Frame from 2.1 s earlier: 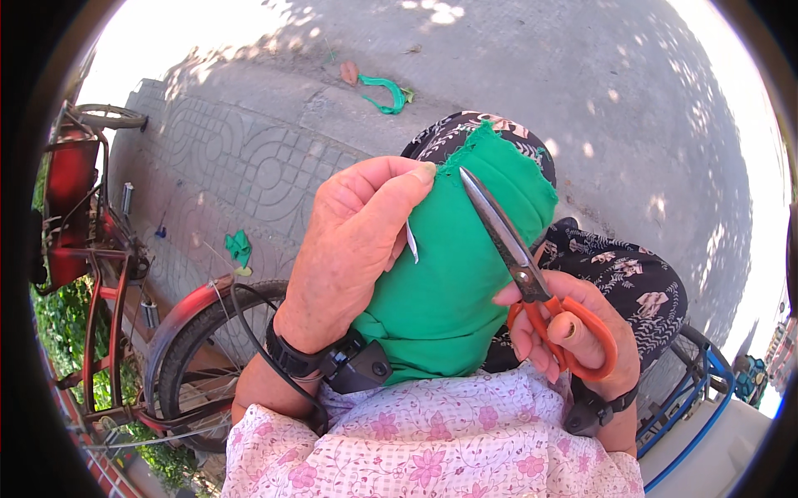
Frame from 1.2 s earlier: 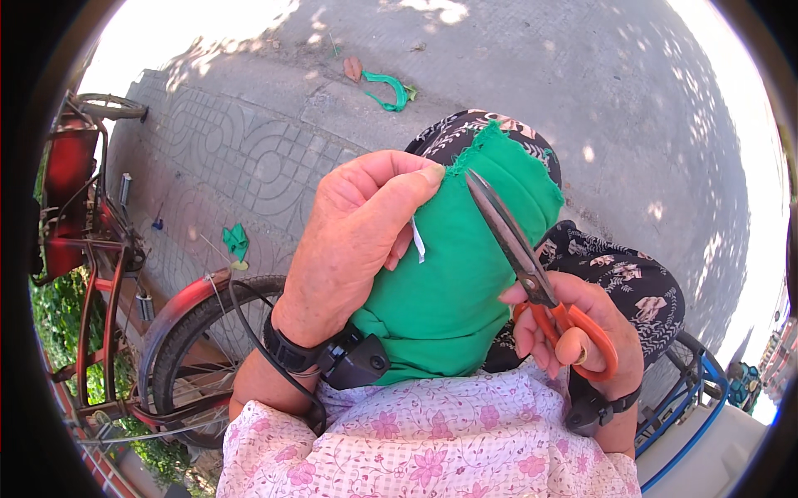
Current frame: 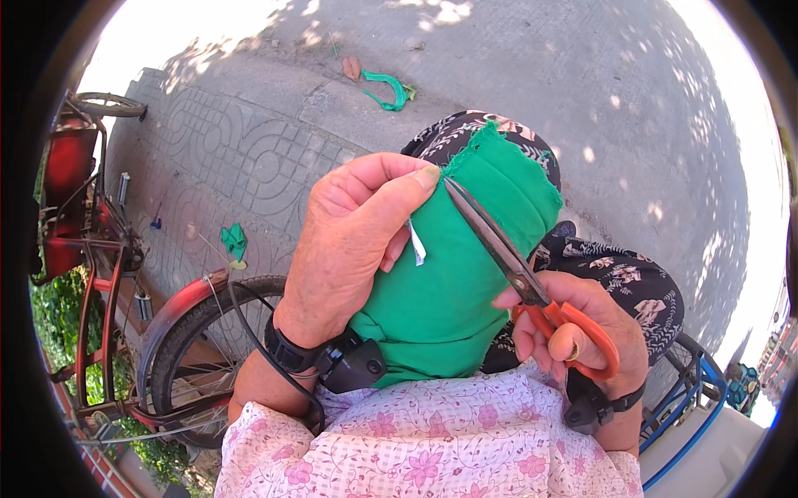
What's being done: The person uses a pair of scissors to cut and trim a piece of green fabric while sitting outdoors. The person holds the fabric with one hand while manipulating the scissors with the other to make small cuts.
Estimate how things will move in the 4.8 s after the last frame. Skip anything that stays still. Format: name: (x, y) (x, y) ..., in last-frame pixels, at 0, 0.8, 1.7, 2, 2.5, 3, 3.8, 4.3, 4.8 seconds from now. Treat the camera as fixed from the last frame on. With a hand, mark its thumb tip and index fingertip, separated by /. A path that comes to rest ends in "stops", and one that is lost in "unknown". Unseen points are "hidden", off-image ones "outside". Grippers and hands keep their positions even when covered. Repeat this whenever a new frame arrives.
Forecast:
right hand: (566, 342)/(503, 299) (597, 349)/(505, 293) (561, 343)/(503, 308) (567, 343)/(500, 299) (569, 336)/(495, 293) (582, 354)/(502, 295) (570, 339)/(498, 298) (533, 352)/(493, 288) (600, 350)/(505, 292)

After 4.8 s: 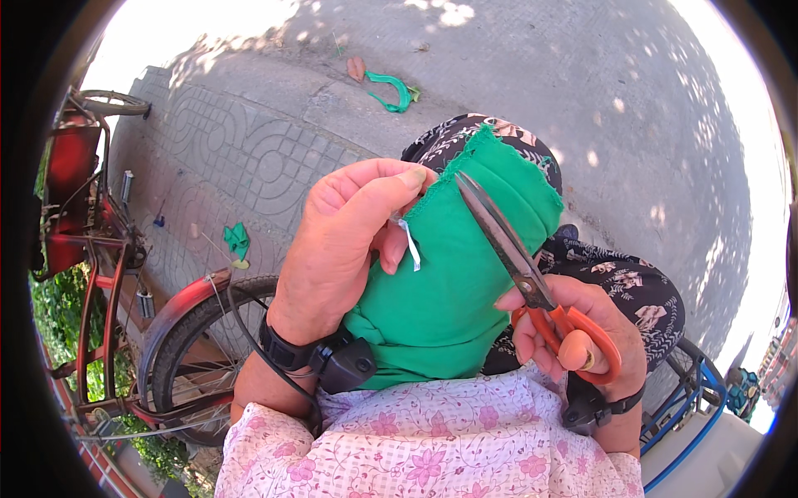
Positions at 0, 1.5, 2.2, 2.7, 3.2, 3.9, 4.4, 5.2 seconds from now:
orange-handled scissors: (532, 286) (521, 286) (520, 281) (528, 289) (519, 291) (505, 285) (510, 309) (499, 300)
large piece of green fabric: (449, 265) (449, 263) (450, 262) (449, 263) (448, 265) (452, 272) (445, 282) (444, 280)
left hand: (413, 173)/(432, 184) (414, 177)/(431, 182) (413, 173)/(431, 182) (413, 175)/(431, 180) (415, 176)/(430, 182) (420, 173)/(432, 183) (403, 179)/(419, 181) (400, 177)/(415, 178)
right hand: (599, 354)/(506, 296) (557, 359)/(499, 295) (576, 339)/(496, 297) (575, 351)/(504, 291) (559, 348)/(496, 304) (519, 339)/(482, 291) (514, 360)/(481, 307) (502, 352)/(474, 303)

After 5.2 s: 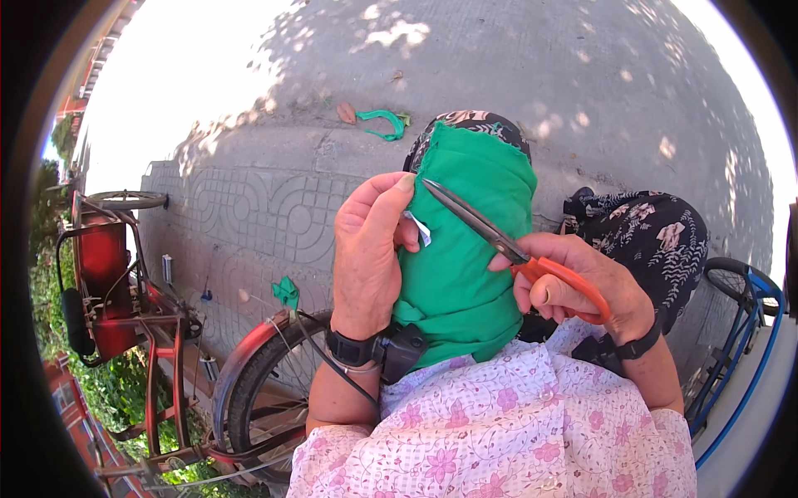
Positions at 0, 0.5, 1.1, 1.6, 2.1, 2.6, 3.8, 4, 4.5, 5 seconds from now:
orange-handled scissors: (515, 253) (506, 247) (505, 249) (506, 236) (537, 229) (455, 154) (517, 131) (524, 122) (505, 120) (513, 121)
large piece of green fabric: (464, 249) (456, 247) (453, 238) (470, 237) (474, 237) (462, 262) (504, 247) (495, 244) (474, 245) (485, 245)
left hand: (403, 179)/(416, 178) (369, 165)/(387, 184) (412, 174)/(408, 178) (429, 159)/(434, 181) (424, 152)/(433, 179) (429, 154)/(425, 176) (492, 136)/(482, 142) (490, 137)/(476, 140) (451, 153)/(434, 142) (489, 223)/(475, 156)
right hand: (526, 290)/(499, 267) (506, 288)/(487, 255) (494, 277)/(476, 250) (491, 264)/(485, 236) (515, 257)/(516, 221) (449, 187)/(477, 150) (512, 158)/(522, 124) (512, 144)/(524, 119) (493, 142)/(503, 118) (495, 148)/(502, 119)

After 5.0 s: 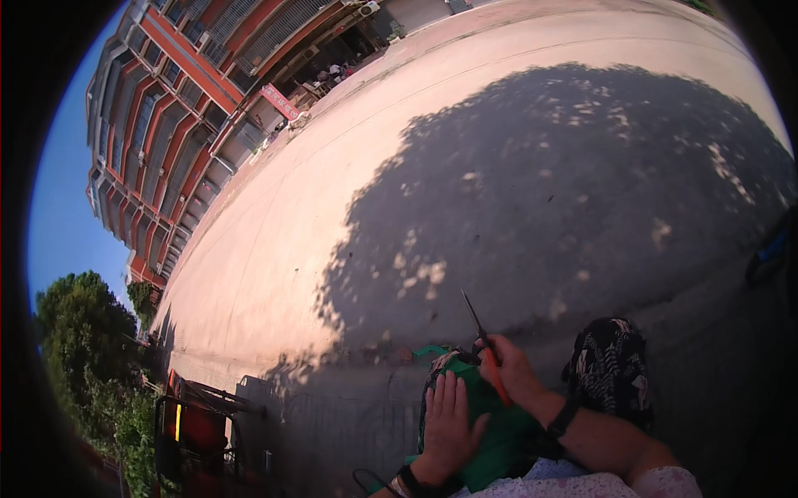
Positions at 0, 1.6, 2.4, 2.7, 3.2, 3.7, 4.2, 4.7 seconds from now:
orange-handled scissors: (487, 344) (498, 335) (525, 330) (500, 388) (491, 397) stops
large piece of green fabric: (489, 431) (479, 425) (473, 418) (464, 416) (452, 418) stops
left hand: (487, 417)/(461, 382) (445, 389)/(447, 387) (446, 383)/(449, 388) (433, 380)/(442, 383) stops
right hand: (481, 367)/(481, 346) (491, 364)/(489, 341) (502, 361)/(509, 334) (495, 408)/(493, 395) (493, 410)/(491, 408) (490, 416)/(490, 417) stops

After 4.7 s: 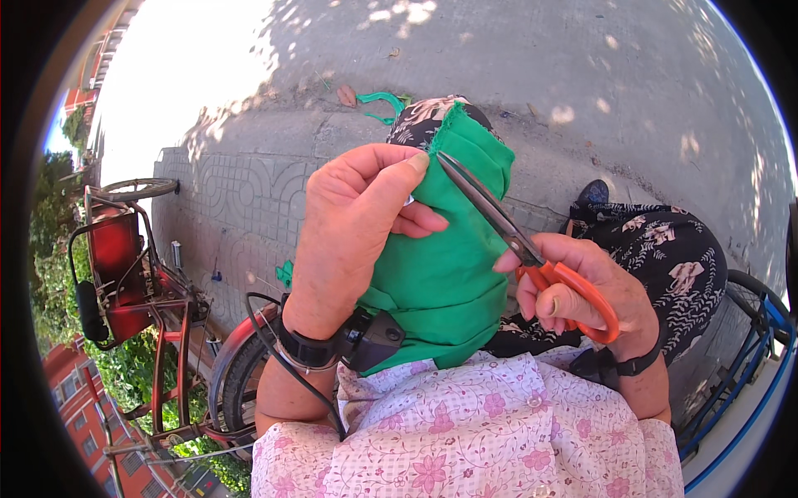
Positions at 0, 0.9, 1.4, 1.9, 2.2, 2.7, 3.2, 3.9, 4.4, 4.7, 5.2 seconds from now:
right hand: (539, 302)/(507, 269) (537, 299)/(504, 274) (536, 297)/(502, 271) (534, 300)/(504, 271) (531, 298)/(503, 271) (534, 294)/(503, 268) (536, 294)/(502, 269) (519, 298)/(500, 251) (534, 300)/(500, 269) (534, 300)/(501, 270) (522, 307)/(499, 260)

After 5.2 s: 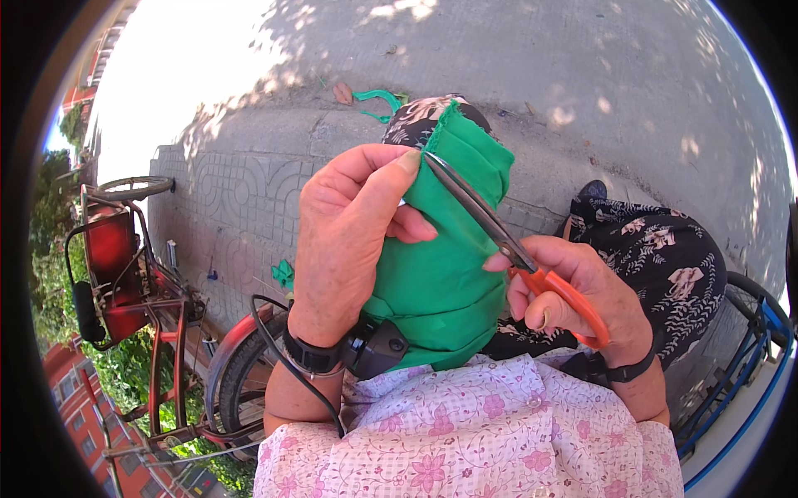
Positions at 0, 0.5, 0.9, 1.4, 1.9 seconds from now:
orange-handled scissors: (519, 255) (521, 254) (538, 238) (524, 256) hidden
large piece of green fabric: (443, 253) (443, 253) (443, 254) (451, 242) (464, 175)
right hand: (521, 317)/(497, 266) (516, 316)/(498, 263) (544, 300)/(512, 255) (529, 316)/(498, 268) (486, 268)/(463, 272)

